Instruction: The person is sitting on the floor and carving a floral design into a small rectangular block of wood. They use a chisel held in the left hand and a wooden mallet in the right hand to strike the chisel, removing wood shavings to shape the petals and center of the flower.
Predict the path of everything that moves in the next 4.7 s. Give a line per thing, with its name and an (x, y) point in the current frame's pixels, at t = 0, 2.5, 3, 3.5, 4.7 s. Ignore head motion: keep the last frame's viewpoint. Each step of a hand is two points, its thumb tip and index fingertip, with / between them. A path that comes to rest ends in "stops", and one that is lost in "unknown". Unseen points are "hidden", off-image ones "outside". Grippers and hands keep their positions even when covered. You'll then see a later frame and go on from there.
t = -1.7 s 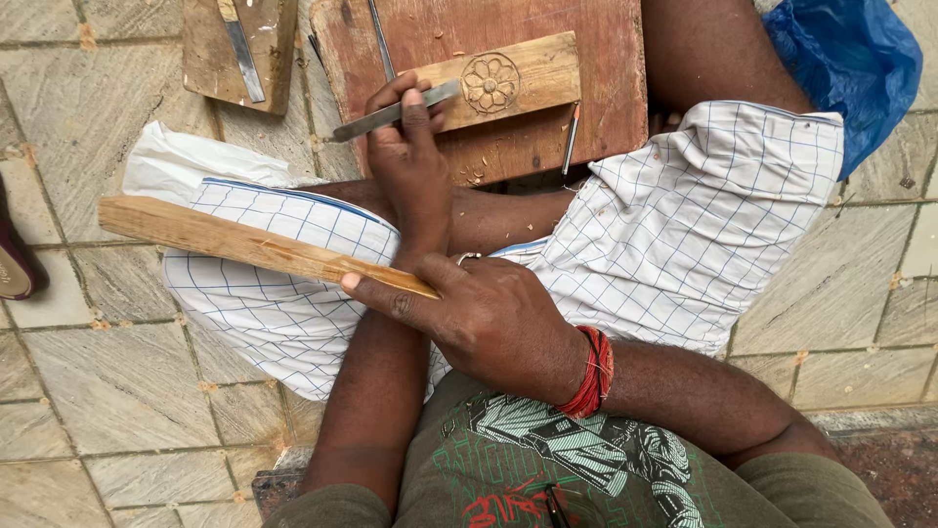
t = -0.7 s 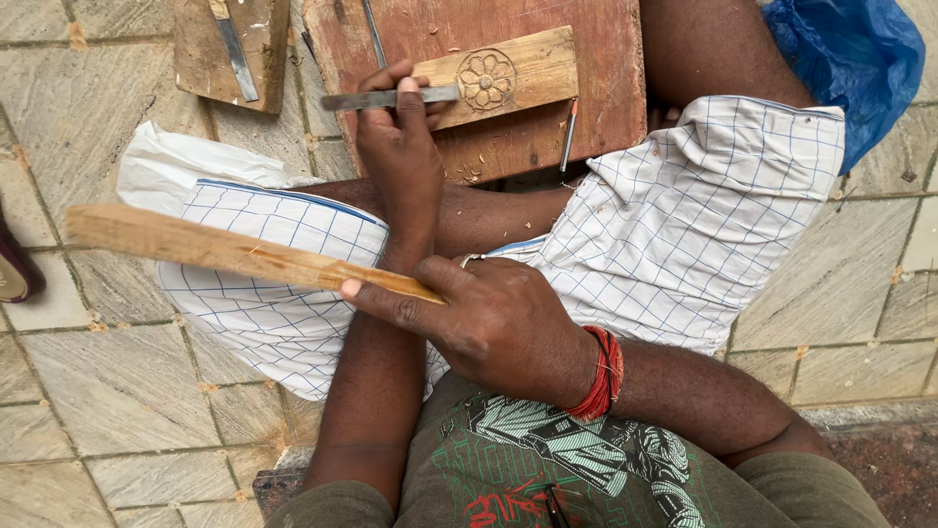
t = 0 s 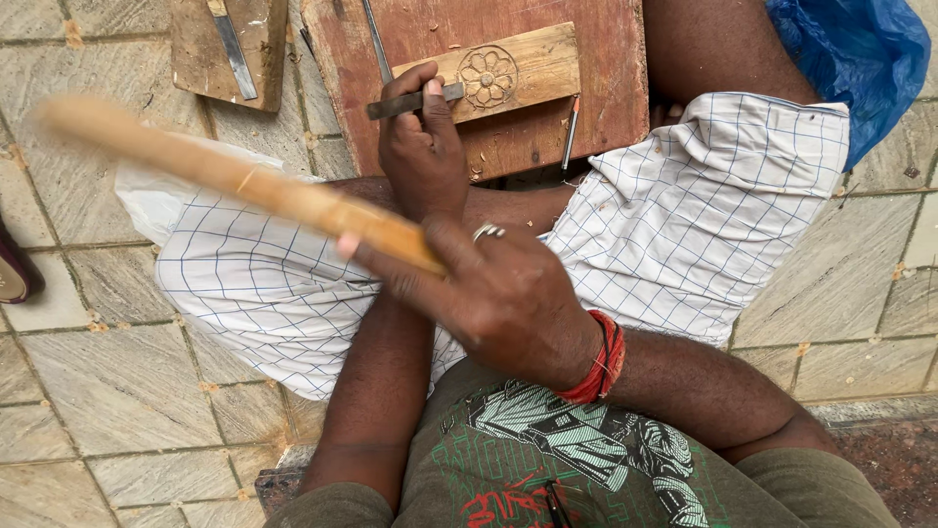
long wooden mallet stick: (249, 183) hidden hidden hidden (661, 60)
wide flat steel chisel: (413, 101) hidden hidden hidden (445, 56)
left hand: (434, 87)/(435, 75) (429, 38)/(433, 51) (424, 33)/(427, 47) (423, 26)/(427, 45) (441, 46)/(444, 48)

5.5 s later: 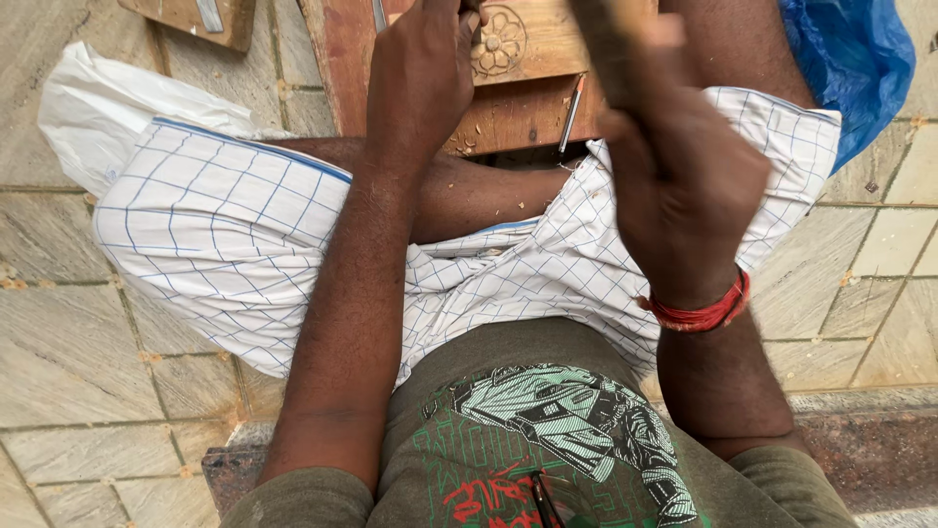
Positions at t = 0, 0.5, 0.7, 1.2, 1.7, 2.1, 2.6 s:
long wooden mallet stick: (613, 37) (663, 55) (693, 61) (676, 69) (570, 60) (614, 51) (683, 71)
wide flat steel chisel: (469, 7) (448, 28) (416, 12) (431, 11) (490, 8) outside (392, 22)
left hand: (476, 17)/outside (462, 27)/(452, 11) (450, 25)/(433, 11) (466, 30)/(453, 15) (485, 30)/outside (481, 40)/(485, 5) (428, 19)/(417, 7)
right hand: (603, 119)/(648, 45) (663, 139)/(720, 63) (682, 136)/(743, 71) (666, 137)/(729, 77) (624, 153)/(670, 101) (630, 139)/(666, 85) (669, 143)/(710, 94)

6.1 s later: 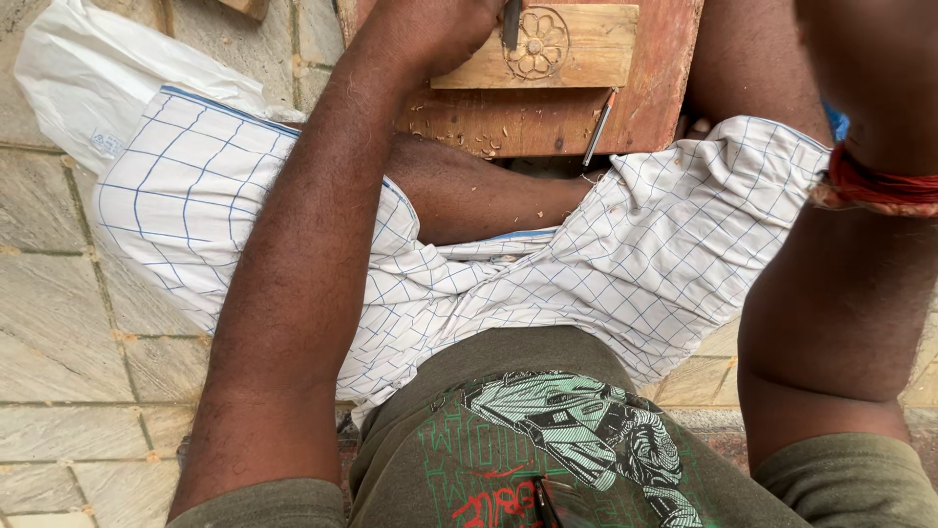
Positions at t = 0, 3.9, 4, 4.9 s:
wide flat steel chisel: (511, 21) hidden hidden (467, 12)

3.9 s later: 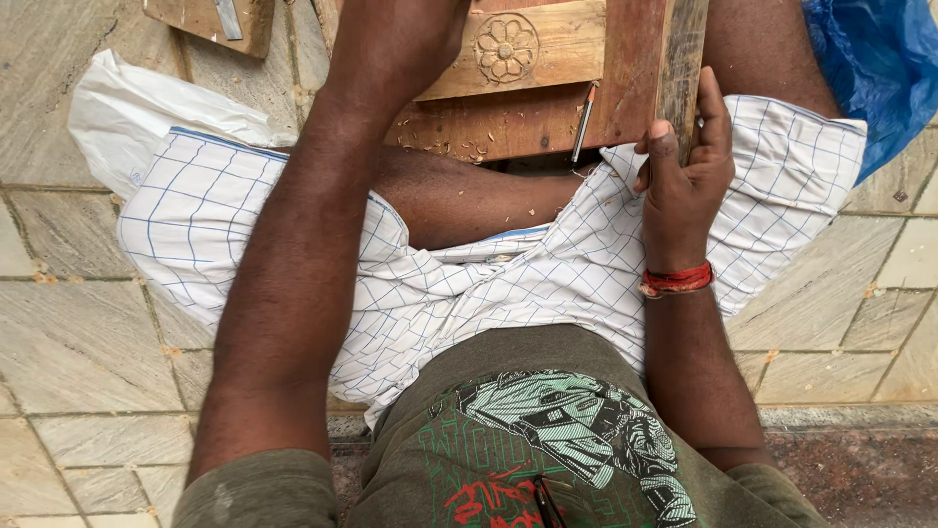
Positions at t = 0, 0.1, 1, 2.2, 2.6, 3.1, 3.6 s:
long wooden mallet stick: (682, 66) (679, 66) (684, 53) (681, 6) (671, 14) (669, 24) (661, 21)
wide flat steel chisel: hidden hidden (397, 23) (351, 7) stops
narrow steel carving gouge: hidden hidden outside outside (419, 7) (416, 14) outside
right hand: (656, 123)/(704, 73) (654, 122)/(701, 73) (649, 118)/(682, 74) (636, 113)/(670, 71) (633, 113)/(667, 69) stops

